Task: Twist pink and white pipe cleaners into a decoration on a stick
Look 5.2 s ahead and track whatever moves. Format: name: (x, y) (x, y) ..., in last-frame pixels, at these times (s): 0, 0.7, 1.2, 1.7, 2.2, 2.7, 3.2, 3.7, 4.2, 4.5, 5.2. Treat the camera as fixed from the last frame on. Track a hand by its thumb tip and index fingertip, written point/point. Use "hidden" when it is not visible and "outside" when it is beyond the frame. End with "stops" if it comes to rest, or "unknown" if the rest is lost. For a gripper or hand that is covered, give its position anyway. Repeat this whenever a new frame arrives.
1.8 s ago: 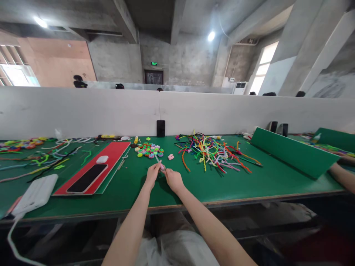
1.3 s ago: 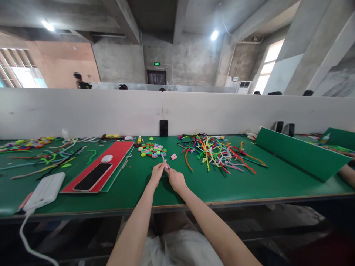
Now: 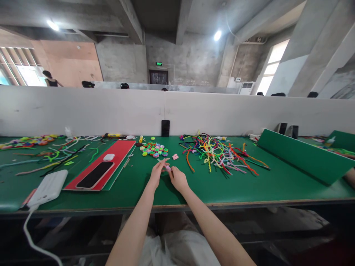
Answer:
translucent stick wrapped with pink pipe cleaner: (167, 166) (166, 168) (166, 168) (163, 169) (163, 170) (162, 170) (166, 177) (170, 184) stops
left hand: (166, 162)/(169, 160) (166, 162)/(170, 164) (165, 161)/(168, 164) (162, 160)/(165, 164) (162, 160)/(165, 165) (159, 160)/(164, 164) (168, 172)/(166, 175) (175, 182)/(170, 185) (173, 181)/(172, 192) (175, 185)/(175, 197) (178, 185)/(176, 196)
right hand: (169, 171)/(170, 172) (169, 172)/(168, 168) (168, 171)/(170, 174) (166, 172)/(167, 178) (167, 174)/(167, 181) (167, 177)/(168, 179) (172, 183)/(171, 183) (181, 185)/(183, 198) (184, 191)/(179, 189) (185, 189)/(184, 202) (184, 192)/(179, 194)

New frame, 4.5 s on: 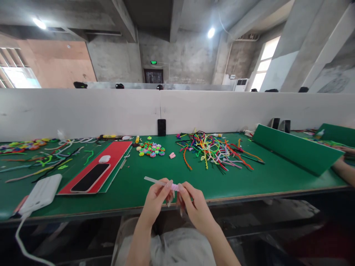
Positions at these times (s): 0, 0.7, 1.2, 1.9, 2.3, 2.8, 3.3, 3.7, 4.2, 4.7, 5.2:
translucent stick wrapped with pink pipe cleaner: (166, 185) (166, 185) (168, 190) (170, 185) (171, 186) (170, 185) (171, 192) (170, 192) (170, 193) (170, 190) (170, 193)
left hand: (171, 184)/(171, 196) (174, 183)/(173, 194) (178, 188)/(176, 203) (174, 183)/(175, 198) (175, 185)/(173, 199) (165, 179)/(170, 185) (167, 180)/(169, 186) (169, 180)/(169, 189) (167, 179)/(169, 186) (164, 179)/(168, 177) (169, 183)/(172, 181)
right hand: (181, 187)/(181, 201) (180, 190)/(176, 192) (182, 185)/(184, 201) (186, 181)/(186, 202) (185, 181)/(187, 207) (185, 182)/(186, 209) (183, 187)/(171, 206) (173, 194)/(176, 215) (183, 188)/(169, 199) (174, 213)/(168, 186) (176, 219)/(169, 189)

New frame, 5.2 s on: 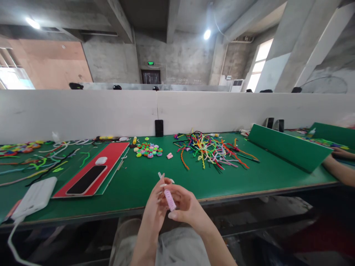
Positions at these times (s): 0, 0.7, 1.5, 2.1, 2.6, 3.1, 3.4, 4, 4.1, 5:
translucent stick wrapped with pink pipe cleaner: (167, 193) (168, 194) (162, 181) (162, 179) (161, 180) (164, 177) (163, 179) stops
left hand: (166, 183)/(168, 181) (164, 179)/(167, 183) (161, 171)/(165, 175) (115, 171)/(99, 166) (115, 173)/(105, 168) (160, 169)/(161, 167) (162, 170)/(165, 171) (161, 170)/(164, 171) (161, 171)/(164, 172) (164, 173)/(166, 176)
right hand: (172, 218)/(166, 189) (171, 213)/(168, 197) (163, 187)/(160, 179) (161, 183)/(160, 179) (161, 184)/(159, 179) (162, 184)/(161, 178) (161, 186)/(160, 179) (163, 188)/(160, 176) (163, 188)/(160, 178) (163, 187)/(161, 181)

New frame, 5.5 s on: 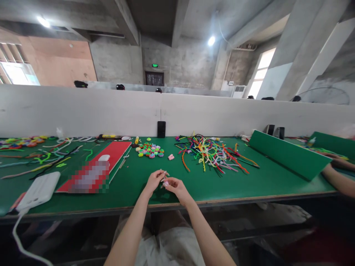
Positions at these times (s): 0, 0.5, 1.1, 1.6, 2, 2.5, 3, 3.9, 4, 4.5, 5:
translucent stick wrapped with pink pipe cleaner: (165, 182) (168, 178) (167, 179) (168, 179) (170, 181) (171, 181) (166, 176) stops
right hand: (166, 185)/(164, 181) (170, 177)/(166, 175) (173, 174)/(167, 179) (173, 171)/(168, 181) (175, 171)/(172, 184) (175, 172)/(171, 183) (168, 177)/(167, 174) (168, 176)/(169, 182) (168, 176)/(169, 184) stops

